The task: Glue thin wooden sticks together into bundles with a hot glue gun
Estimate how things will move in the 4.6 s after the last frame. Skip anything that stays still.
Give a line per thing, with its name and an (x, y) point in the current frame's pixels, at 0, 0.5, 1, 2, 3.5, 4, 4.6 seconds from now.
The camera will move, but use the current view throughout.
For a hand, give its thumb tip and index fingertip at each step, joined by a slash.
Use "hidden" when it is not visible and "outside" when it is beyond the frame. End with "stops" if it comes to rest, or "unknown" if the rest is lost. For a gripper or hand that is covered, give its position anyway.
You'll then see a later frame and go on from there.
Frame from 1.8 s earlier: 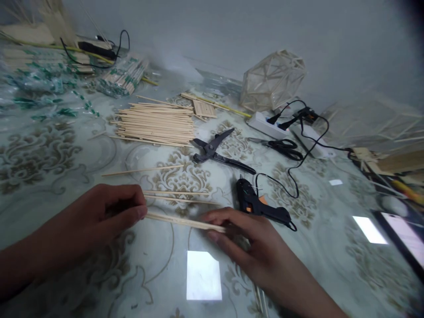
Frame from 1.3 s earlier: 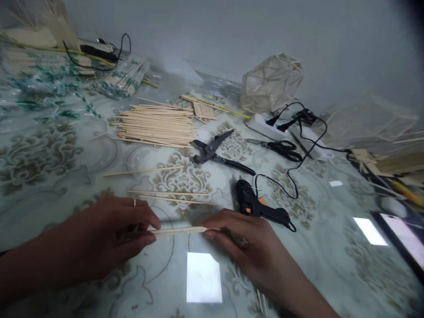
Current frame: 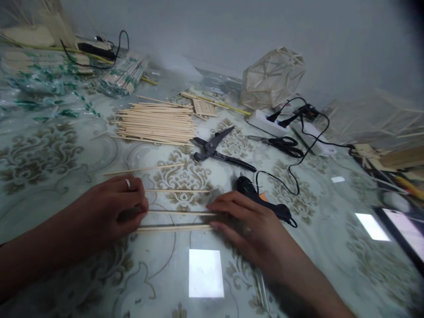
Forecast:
left hand: (141, 205)/(141, 216) (140, 228)/(145, 233) (143, 228)/(143, 238) (135, 221)/(146, 225) (149, 226)/(151, 238) (148, 226)/(149, 239) (149, 224)/(146, 238)
right hand: (215, 218)/(207, 213) (218, 221)/(211, 228) (212, 225)/(205, 228) unknown

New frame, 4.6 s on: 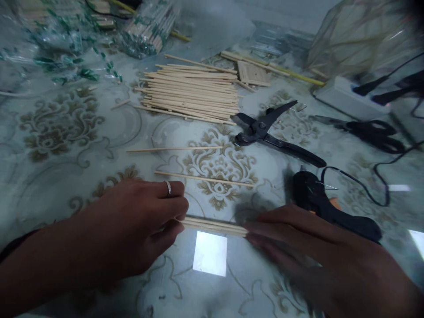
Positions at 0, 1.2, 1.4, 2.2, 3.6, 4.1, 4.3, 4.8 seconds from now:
bundle of thin wooden sticks: (209, 225) (222, 226) (222, 225) (221, 227) (215, 226) (210, 225) (211, 225) (205, 222)
left hand: (175, 215)/(171, 230) (172, 208)/(168, 222) (174, 207)/(171, 221) (173, 213)/(171, 234) (174, 210)/(170, 231) (170, 211)/(172, 226) (172, 206)/(174, 225) (174, 199)/(175, 217)
right hand: (253, 231)/(241, 235) (284, 234)/(277, 247) (289, 228)/(274, 246) (286, 236)/(266, 237) (333, 196)/(323, 181) (257, 234)/(249, 244) (259, 234)/(249, 246) (241, 243)/(249, 254)

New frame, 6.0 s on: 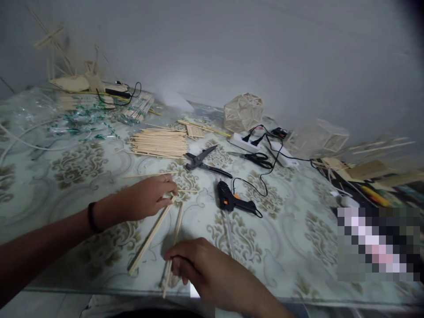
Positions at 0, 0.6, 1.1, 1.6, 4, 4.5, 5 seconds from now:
bundle of thin wooden sticks: (151, 237) (166, 206) (161, 188) (171, 216) (178, 213) stops
thin wooden stick: (174, 247) (160, 246) (163, 206) hidden hidden hidden hidden
black hot glue gun: (234, 200) (234, 200) (234, 200) (234, 200) (234, 200) (235, 202) (241, 189)
left hand: (175, 210)/(178, 195) (165, 216)/(168, 208) (151, 191)/(157, 194) (158, 214)/(165, 223) (159, 213)/(171, 226) (163, 207)/(170, 226) (162, 209)/(170, 226)
right hand: (177, 264)/(162, 272) (179, 222)/(179, 213) (178, 212)/(180, 204) (187, 215)/(185, 220) (234, 192)/(227, 189) (236, 209)/(237, 194) (214, 201)/(215, 201)

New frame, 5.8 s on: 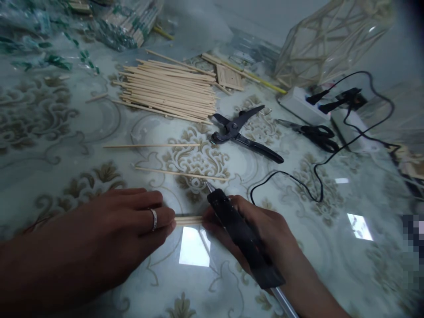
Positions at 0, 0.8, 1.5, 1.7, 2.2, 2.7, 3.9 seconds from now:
black hot glue gun: (244, 237) (246, 228) (240, 233) (241, 234) (239, 233) (253, 226) (239, 228)
right hand: (212, 224)/(210, 220) (216, 222)/(225, 232) (212, 223)/(225, 233) (212, 224)/(225, 233) (215, 225)/(224, 231) (218, 228)/(240, 235) (219, 227)/(219, 224)

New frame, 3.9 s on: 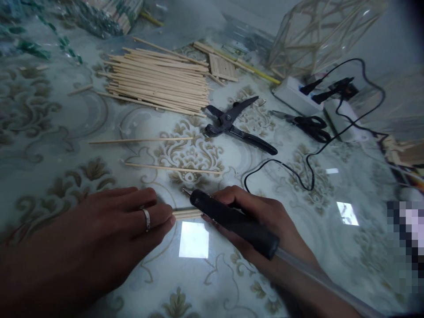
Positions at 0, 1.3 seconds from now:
black hot glue gun: (233, 222) (274, 212)
left hand: (151, 221)/(165, 243) (144, 228)/(181, 234)
right hand: (213, 222)/(213, 219) (228, 215)/(251, 226)

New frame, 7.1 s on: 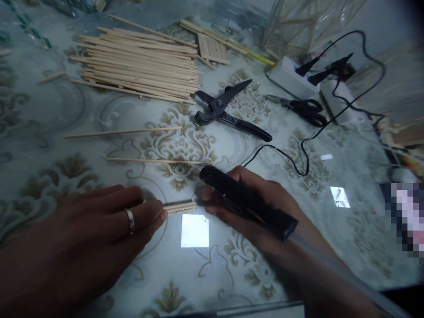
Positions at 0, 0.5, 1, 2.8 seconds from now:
black hot glue gun: (246, 201) (233, 209) (231, 211) (225, 210)
right hand: (206, 207)/(218, 203) (201, 213)/(211, 209) (204, 212)/(211, 211) (215, 215)/(213, 209)

